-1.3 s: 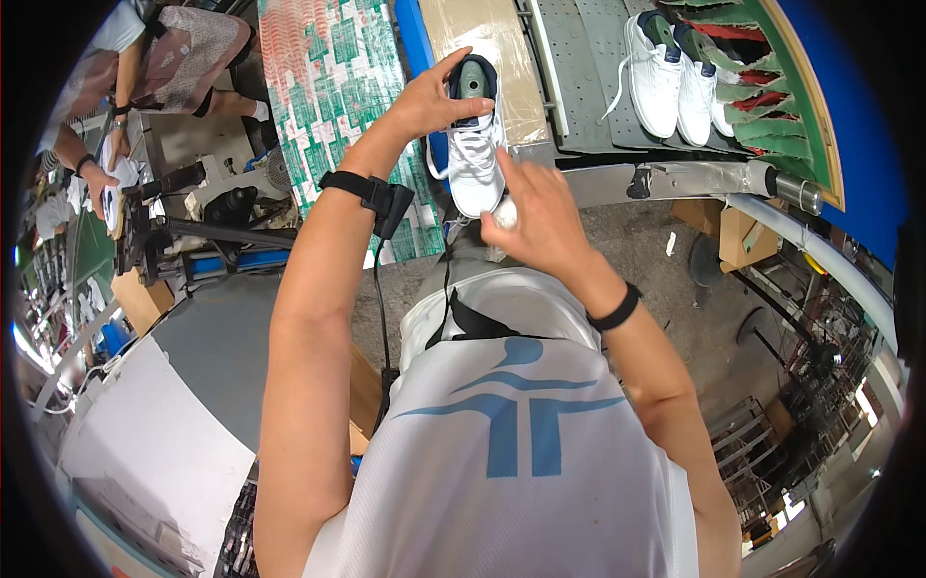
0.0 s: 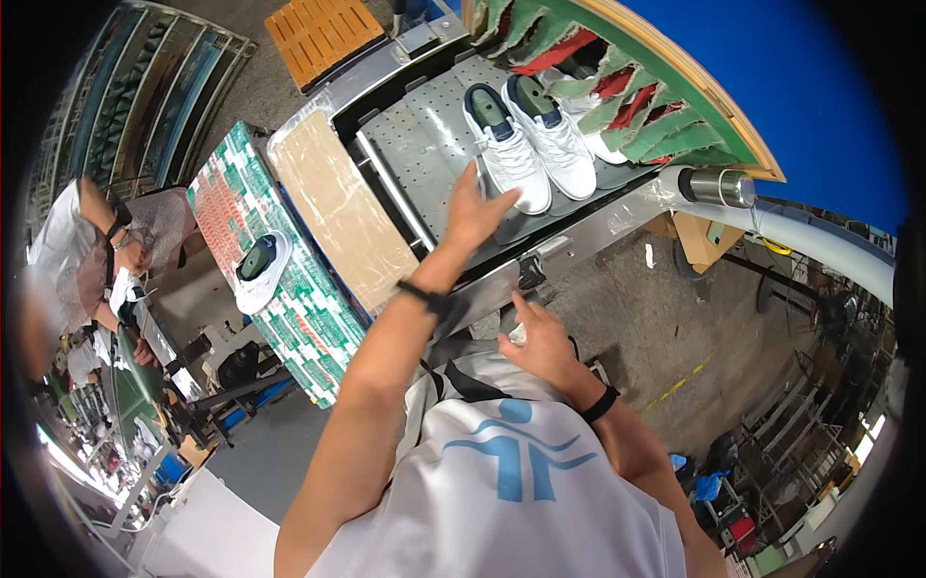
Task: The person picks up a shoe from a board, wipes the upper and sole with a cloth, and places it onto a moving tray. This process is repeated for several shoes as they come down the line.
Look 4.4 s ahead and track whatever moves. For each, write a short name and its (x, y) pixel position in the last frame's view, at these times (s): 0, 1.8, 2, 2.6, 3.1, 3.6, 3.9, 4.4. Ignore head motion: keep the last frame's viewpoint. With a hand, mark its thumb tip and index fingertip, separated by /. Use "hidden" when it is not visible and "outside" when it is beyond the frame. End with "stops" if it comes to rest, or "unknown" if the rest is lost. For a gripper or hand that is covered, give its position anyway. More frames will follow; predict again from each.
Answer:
white sneaker with navy collar: (506, 147) (395, 291) (407, 279) (404, 278) (409, 280) (412, 278) (413, 280) (408, 272)
small white wadded cloth: (517, 335) (456, 311) (458, 309) (434, 332) (445, 349) (465, 330) (475, 324) (425, 323)
left hand: (504, 189)/(467, 165) (432, 290)/(354, 265) (407, 304)/(391, 292) (396, 233)/(374, 206) (395, 227)/(367, 203) (399, 231)/(361, 215) stops
right hand: (503, 339)/(516, 294) (439, 319)/(451, 280) (439, 320)/(447, 275) (420, 340)/(402, 291) (432, 367)/(418, 322) (463, 336)/(431, 284) (470, 339)/(447, 285) (416, 344)/(408, 295)

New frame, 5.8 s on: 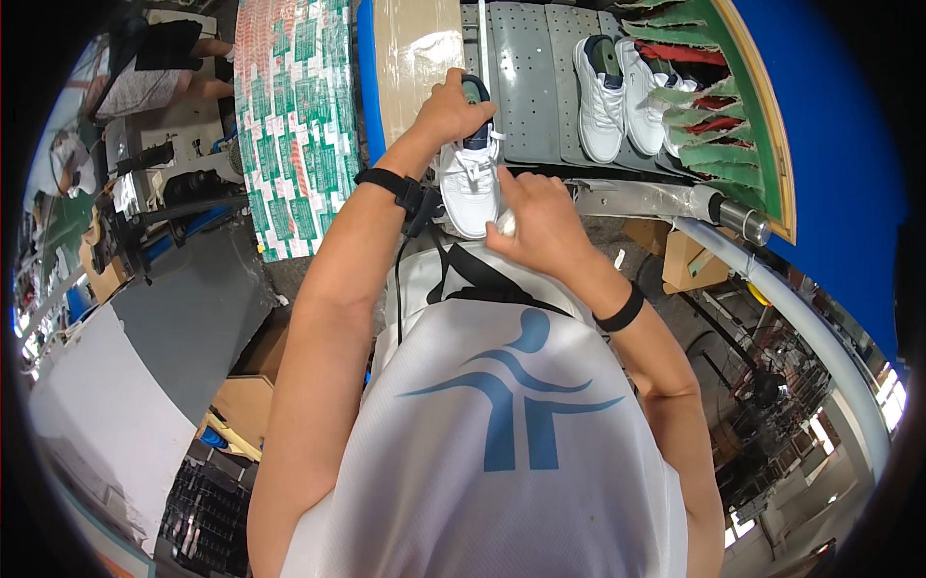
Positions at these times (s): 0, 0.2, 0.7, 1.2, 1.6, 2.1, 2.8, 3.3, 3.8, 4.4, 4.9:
white sneaker with navy collar: (470, 162) (487, 157) (503, 156) (505, 145) (504, 147) (507, 155) (450, 147) (455, 130) (388, 162) (365, 124) (379, 118)
small white wadded cloth: (505, 223) (514, 209) (517, 205) (522, 231) (518, 214) (529, 199) (500, 219) (485, 230) (472, 225) (496, 203) (490, 201)
left hand: (491, 110)/(458, 78) (491, 110)/(458, 78) (489, 110)/(456, 79) (492, 109)/(455, 79) (492, 109)/(456, 79) (480, 109)/(450, 78) (469, 109)/(439, 75) (470, 108)/(441, 76) (476, 107)/(444, 75) (452, 111)/(412, 81) (369, 135)/(351, 122)
right hand: (497, 224)/(505, 169) (498, 211)/(513, 163) (499, 209)/(509, 159) (508, 240)/(519, 185) (497, 221)/(507, 168) (505, 213)/(519, 166) (480, 226)/(486, 173) (481, 232)/(485, 175) (460, 226)/(466, 170) (474, 210)/(483, 169) (468, 209)/(478, 177)

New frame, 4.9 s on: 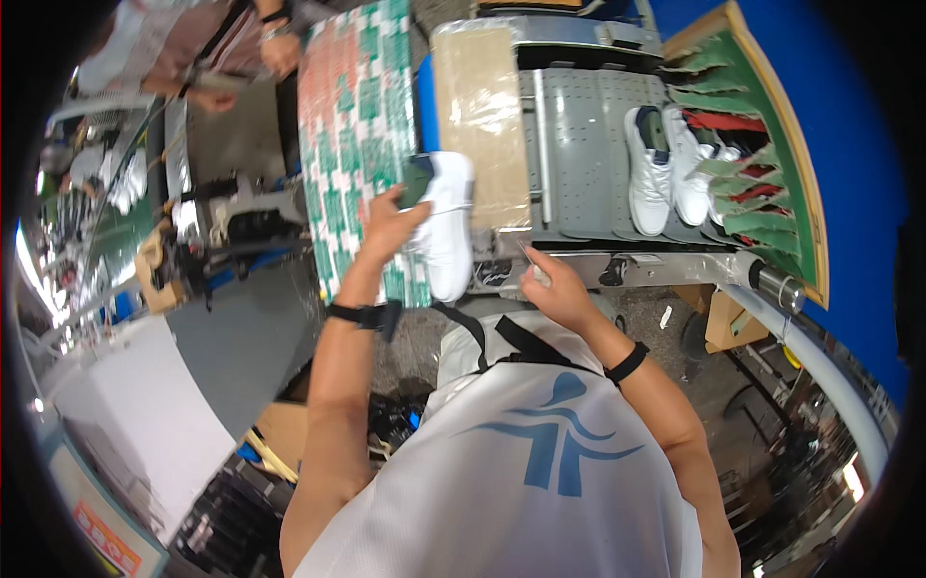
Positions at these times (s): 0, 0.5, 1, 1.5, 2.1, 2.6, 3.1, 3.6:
white sneaker with navy collar: (441, 224) (144, 211) stops
white sneaker with navy collar: (648, 171) (648, 171) (574, 170) (500, 204) (504, 197) (502, 207) (509, 208) (500, 206)
small white wadded cloth: (540, 275) (599, 294) (628, 299) (553, 289) (504, 263) (519, 279) (550, 309) (512, 272)
left hand: (426, 207)/(408, 190) (598, 168)/(571, 128) (571, 175)/(555, 150) (507, 214)/(488, 179) (517, 143)/(486, 121) (515, 144)/(488, 126) (515, 157)/(478, 128) (512, 156)/(478, 125)
right hand: (519, 283)/(528, 250) (589, 296)/(598, 274) (620, 297)/(628, 276) (537, 295)/(555, 250) (492, 262)/(495, 207) (498, 300)/(494, 251) (537, 307)/(545, 248) (501, 274)/(502, 214)

